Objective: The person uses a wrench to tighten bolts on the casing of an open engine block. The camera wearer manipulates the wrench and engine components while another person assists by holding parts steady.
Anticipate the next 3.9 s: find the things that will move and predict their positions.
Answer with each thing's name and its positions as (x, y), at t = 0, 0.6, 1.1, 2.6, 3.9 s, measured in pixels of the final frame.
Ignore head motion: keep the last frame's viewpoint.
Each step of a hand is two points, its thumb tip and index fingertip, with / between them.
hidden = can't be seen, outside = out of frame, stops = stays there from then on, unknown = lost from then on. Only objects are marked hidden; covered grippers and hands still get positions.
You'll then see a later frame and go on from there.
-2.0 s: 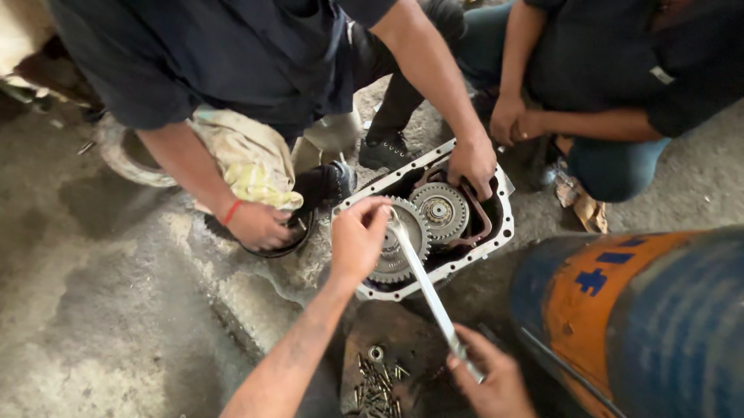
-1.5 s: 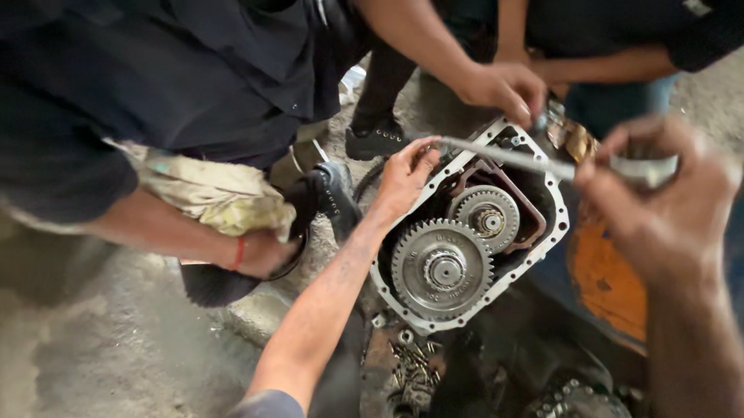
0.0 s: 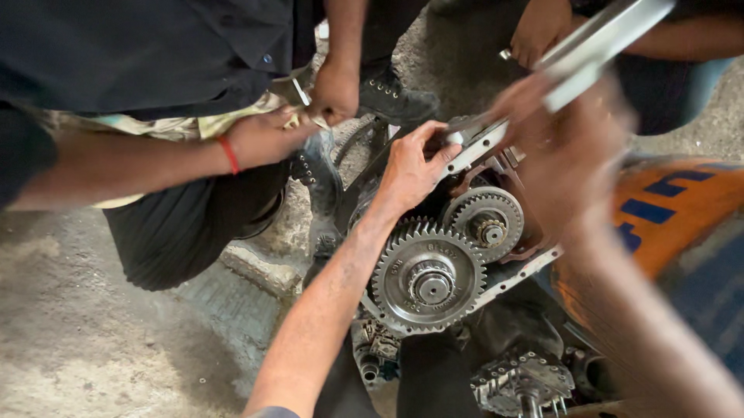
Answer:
long silver offset ring wrench: (541, 91) (397, 190) (543, 56) (370, 192) (344, 204)
left hand: (456, 152)/(449, 133) (439, 133)/(439, 124) (443, 141)/(440, 131) (439, 140)/(432, 117) (428, 142)/(425, 128)
right hand: (524, 89)/(524, 89) (404, 225)/(378, 209) (684, 16)/(657, 18) (342, 213)/(341, 208) (327, 207)/(343, 205)

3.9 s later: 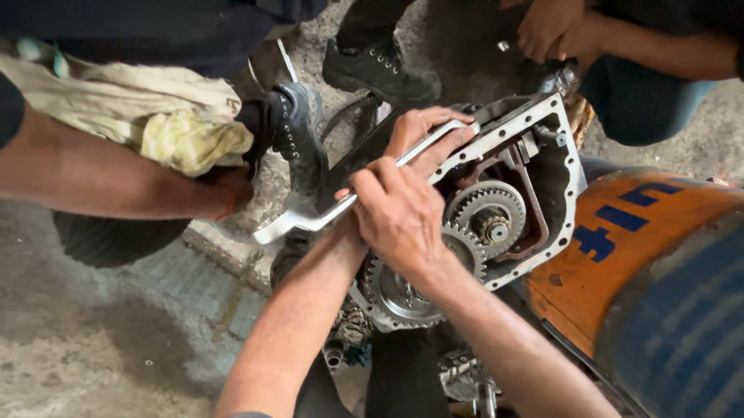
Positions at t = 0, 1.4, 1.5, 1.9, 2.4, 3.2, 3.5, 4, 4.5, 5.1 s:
long silver offset ring wrench: (372, 183) (592, 54) (597, 54) (601, 56) (591, 57) (582, 49) (584, 49) (597, 45) (401, 174) (406, 181)
left hand: (481, 129)/(478, 113) (474, 191)/(465, 190) (483, 191)/(469, 193) (475, 189)/(466, 186) (482, 182)/(466, 184) (482, 177)/(465, 185) (486, 174)/(471, 187) (483, 117)/(468, 95) (479, 130)/(474, 112) (476, 115)/(468, 108)
right hand: (349, 184)/(368, 185) (697, 15)/(637, 41) (701, 15)/(640, 43) (700, 19)/(642, 46) (701, 34)/(635, 52) (661, 14)/(616, 31) (662, 19)/(616, 37) (681, 12)/(634, 20) (395, 156)/(414, 152) (388, 177)/(405, 158)

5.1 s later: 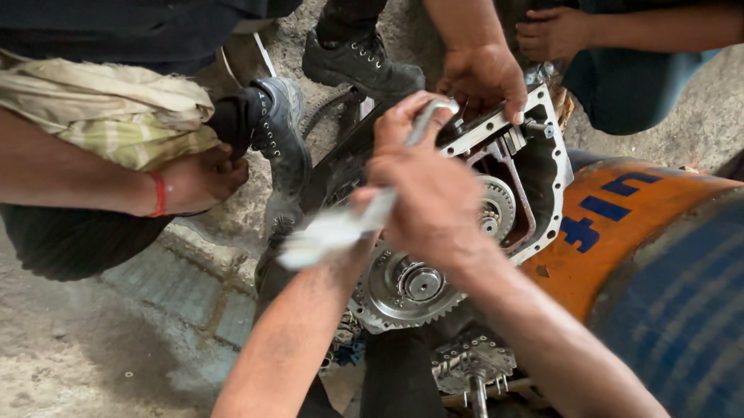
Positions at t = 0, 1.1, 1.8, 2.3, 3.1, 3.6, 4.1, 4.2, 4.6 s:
long silver offset ring wrench: (389, 186) (559, 33) (375, 171) (578, 79) (568, 39) (381, 166) (556, 64) (551, 60) (545, 51)
left hand: (457, 116)/(448, 110) (468, 124)/(457, 113) (465, 124)/(459, 113) (470, 115)/(461, 105) (474, 126)/(458, 109) (479, 130)/(471, 108) (477, 121)/(469, 110) (477, 125)/(464, 111) (476, 124)/(461, 113)
right hand: (369, 182)/(384, 163) outside/(612, 8) (396, 184)/(399, 162) (652, 62)/(605, 72) outside/(593, 16) (355, 180)/(381, 171) (625, 29)/(592, 50) (603, 37)/(585, 49) (583, 21)/(575, 40)

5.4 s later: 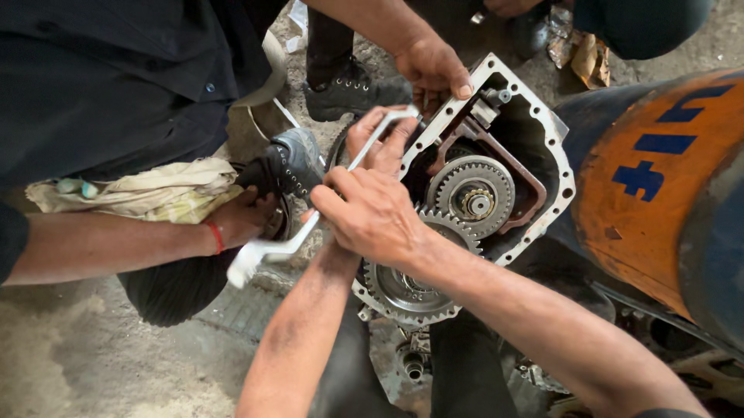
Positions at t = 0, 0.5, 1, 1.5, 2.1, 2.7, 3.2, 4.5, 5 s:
long silver offset ring wrench: (343, 180) (467, 27) (341, 181) (452, 55) (340, 169) (459, 46) (355, 138) (468, 31) (331, 186)
left hand: (415, 116)/(407, 110) (425, 119)/(415, 111) (425, 120)/(419, 114) (416, 118)/(409, 112) (422, 125)/(414, 117) (420, 121)/(413, 116) (420, 119)/(416, 118) (427, 126)/(417, 123) (407, 135)/(398, 105)
right hand: (322, 206)/(321, 194) outside/(487, 5) (349, 169)/(347, 165) (456, 34)/(445, 51) (361, 145)/(358, 133) outside/(472, 22) (400, 149)/(395, 130) outside/(471, 23) (315, 212)/(326, 203)

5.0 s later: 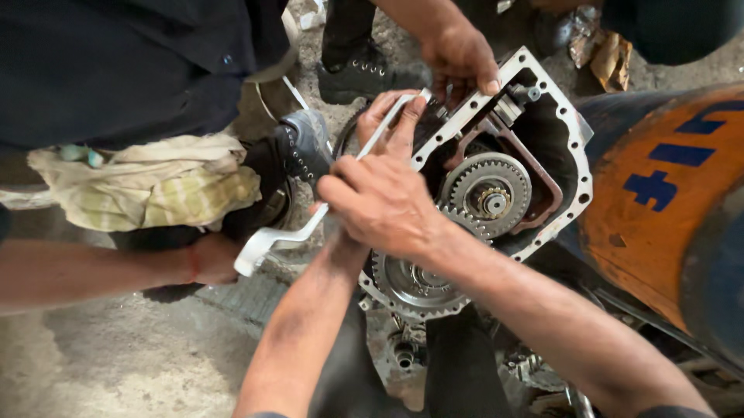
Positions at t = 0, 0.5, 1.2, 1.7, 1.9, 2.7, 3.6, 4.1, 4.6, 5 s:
long silver offset ring wrench: (346, 174) (504, 20) (486, 61) (505, 63) (507, 19) (349, 175) (487, 17) (357, 172) (497, 23) (362, 182)
left hand: (429, 124)/(422, 93) (443, 118)/(431, 107) (448, 115)/(434, 103) (437, 111)/(429, 103) (439, 114)/(429, 104) (420, 137)/(409, 109) (445, 115)/(435, 108) (439, 109)/(426, 98) (444, 117)/(434, 106) (442, 115)/(439, 108)
right hand: (329, 201)/(340, 192) outside (442, 76)/(441, 69) (494, 52)/(467, 73) outside (328, 194)/(343, 187) outside (338, 193)/(358, 180) outside/(528, 8) (355, 197)/(359, 193)

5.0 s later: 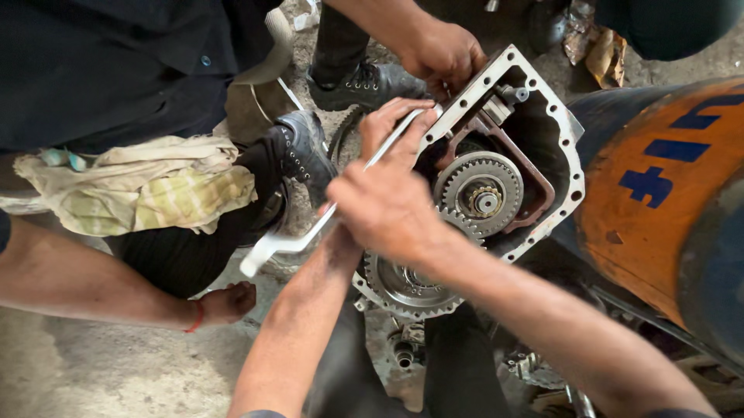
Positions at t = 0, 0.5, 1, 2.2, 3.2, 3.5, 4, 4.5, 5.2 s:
long silver offset ring wrench: (355, 182) (475, 40) (367, 157) (378, 168) (360, 173) (342, 180) (491, 36) (350, 190) (483, 40)
left hand: (436, 115)/(433, 108) (434, 109)/(426, 103) (447, 133)/(433, 102) (439, 121)/(431, 105) (436, 118)/(428, 111) (427, 123)/(425, 107) (437, 118)/(432, 113) (417, 141)/(415, 123) (437, 121)/(428, 114)
right hand: (346, 197)/(349, 194) (495, 9)/(481, 30) (385, 155)/(368, 124) (394, 158)/(388, 129) (378, 151)/(375, 140) (333, 189)/(340, 180) outside/(516, 12) (350, 190)/(350, 188) outside/(496, 29)

